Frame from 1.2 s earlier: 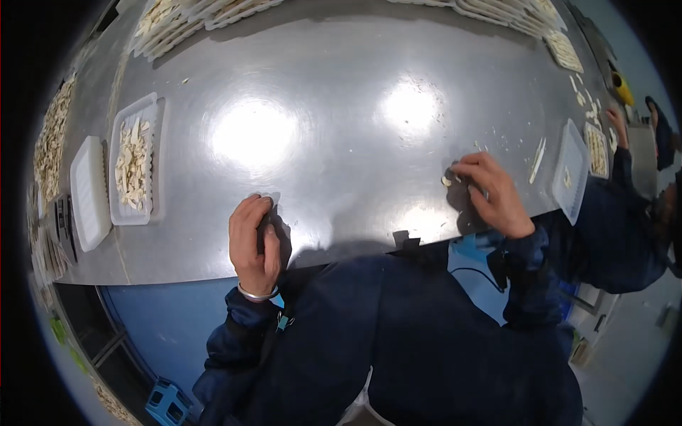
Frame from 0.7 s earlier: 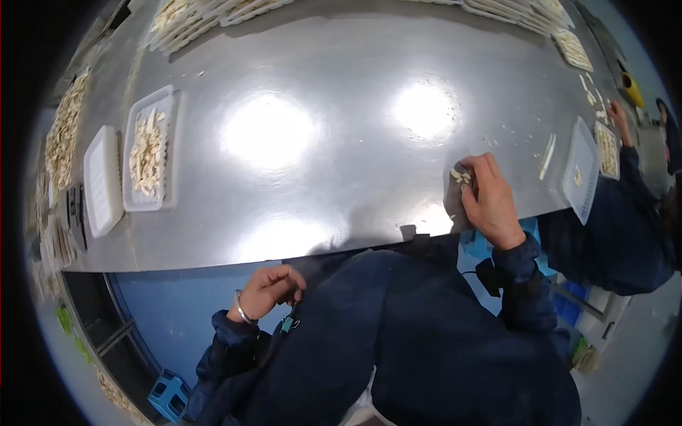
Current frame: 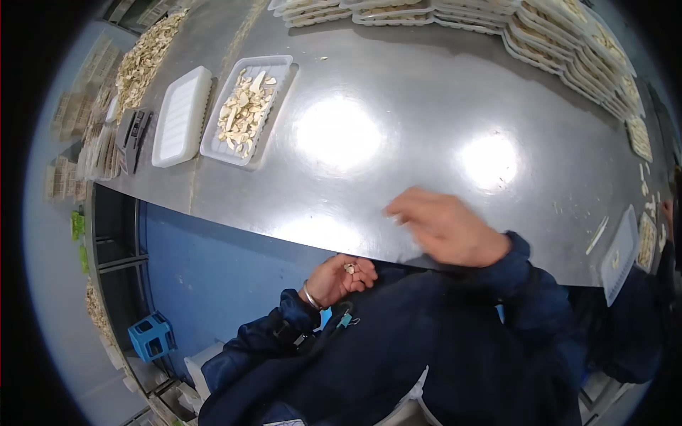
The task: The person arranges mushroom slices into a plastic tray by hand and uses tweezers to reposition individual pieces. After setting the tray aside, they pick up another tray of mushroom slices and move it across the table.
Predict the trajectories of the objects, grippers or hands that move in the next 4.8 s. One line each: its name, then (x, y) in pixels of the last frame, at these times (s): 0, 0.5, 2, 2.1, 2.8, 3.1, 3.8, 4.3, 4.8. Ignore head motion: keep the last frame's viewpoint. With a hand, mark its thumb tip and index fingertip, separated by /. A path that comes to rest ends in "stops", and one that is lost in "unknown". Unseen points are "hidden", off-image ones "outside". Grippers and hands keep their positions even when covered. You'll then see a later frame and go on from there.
large clear tray of mushroom slices: outside outside outside outside outside outside (231, 1) (441, 147) (441, 140)
left hand: (349, 253)/(369, 269) (203, 109)/(211, 102) (216, 44)/(212, 32) (229, 29)/(228, 27) (266, 18)/(270, 22) (273, 15)/(277, 20) (179, 64)/(184, 64) (353, 126)/(361, 126) (311, 262)/(314, 269)
right hand: (415, 228)/(397, 218) (564, 256)/(564, 243) (553, 261)/(558, 251) stops

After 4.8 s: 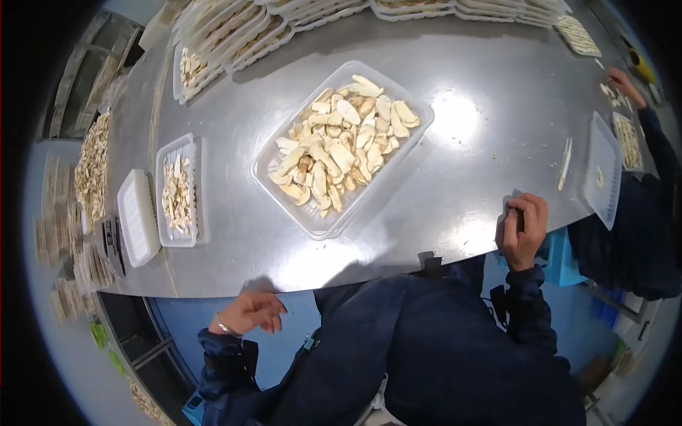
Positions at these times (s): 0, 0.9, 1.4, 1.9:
large clear tray of mushroom slices: (342, 148) (344, 149) (362, 128) (365, 119)
left hand: (274, 308)/(280, 311) (264, 187)/(259, 172) (273, 138)/(274, 133) (281, 127)/(273, 113)
right hand: (516, 213)/(515, 204) (513, 215)/(515, 203) (512, 215)/(514, 204) (481, 135)/(472, 118)

